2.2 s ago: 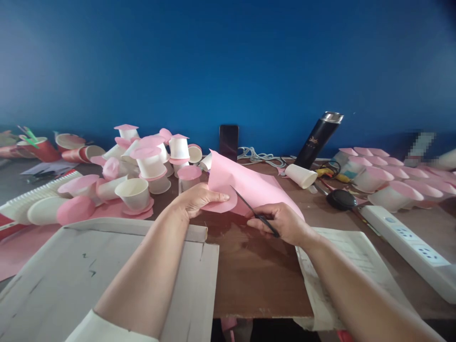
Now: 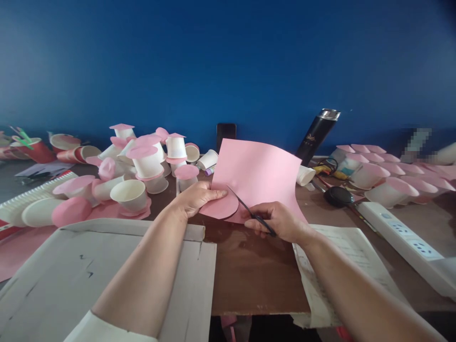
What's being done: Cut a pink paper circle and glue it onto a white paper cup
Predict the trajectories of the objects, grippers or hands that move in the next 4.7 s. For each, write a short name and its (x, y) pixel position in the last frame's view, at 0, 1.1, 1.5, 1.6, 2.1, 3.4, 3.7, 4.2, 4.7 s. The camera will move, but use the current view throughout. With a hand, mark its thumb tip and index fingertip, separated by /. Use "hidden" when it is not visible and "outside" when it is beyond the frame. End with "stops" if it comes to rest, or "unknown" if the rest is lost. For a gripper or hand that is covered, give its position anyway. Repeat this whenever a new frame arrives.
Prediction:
black-handled scissors: (253, 215) (254, 215) (258, 203) stops
pink paper sheet: (256, 181) (261, 180) (278, 177) (277, 178) (265, 176) (269, 177) stops
left hand: (231, 192)/(233, 190) (230, 190)/(233, 189) (230, 180)/(229, 182) (231, 179)/(227, 180) (239, 184)/(238, 187) (242, 187)/(242, 187) (242, 187)/(241, 183) (241, 184)/(239, 183) (237, 184)/(238, 182)
right hand: (246, 223)/(240, 218) (246, 225)/(243, 222) (248, 206)/(248, 209) (249, 204)/(247, 206) stops

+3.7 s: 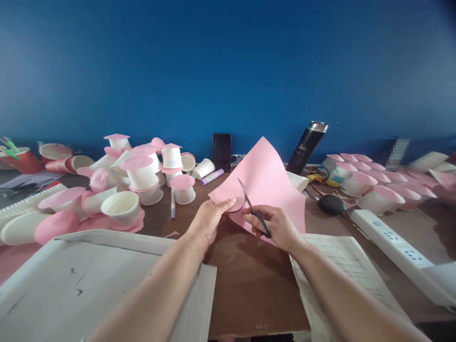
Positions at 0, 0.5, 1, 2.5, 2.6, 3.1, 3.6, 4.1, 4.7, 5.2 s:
pink paper sheet: (264, 188) (266, 187) (266, 187) (266, 193) (266, 193) (266, 193) (266, 193) (267, 194) (264, 198) (261, 202)

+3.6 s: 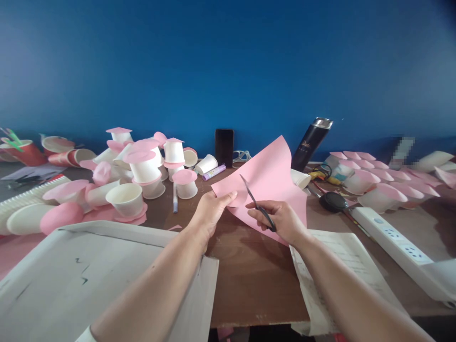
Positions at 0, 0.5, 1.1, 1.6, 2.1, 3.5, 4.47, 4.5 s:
pink paper sheet: (269, 188) (270, 189) (267, 192) (263, 197) (265, 200) (266, 204) stops

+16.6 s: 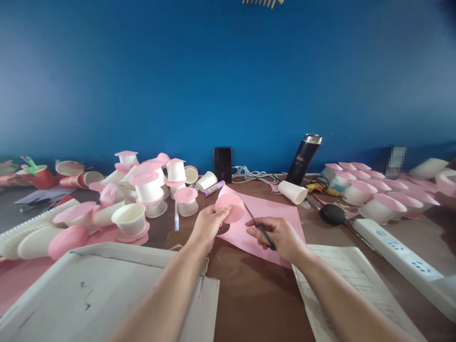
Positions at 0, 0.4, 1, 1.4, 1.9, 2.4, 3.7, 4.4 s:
black-handled scissors: (256, 225) (256, 225) (256, 224) (256, 224) (257, 224) (257, 225) (253, 224) (248, 230)
pink paper circle: (229, 208) (229, 208) (232, 210) (232, 211) (231, 211) (230, 210) (224, 205) (226, 199)
left hand: (232, 205)/(229, 214) (231, 205)/(227, 213) (233, 208)/(230, 216) (234, 209)/(232, 215) (233, 208)/(230, 215) (232, 207)/(228, 215) (227, 205)/(222, 204) (224, 203)/(216, 206)
right hand: (246, 228)/(247, 228) (247, 229)/(247, 228) (248, 228)/(247, 227) (247, 228)/(247, 227) (248, 228)/(247, 228) (247, 228)/(248, 228) (244, 228)/(245, 229) (240, 235)/(238, 234)

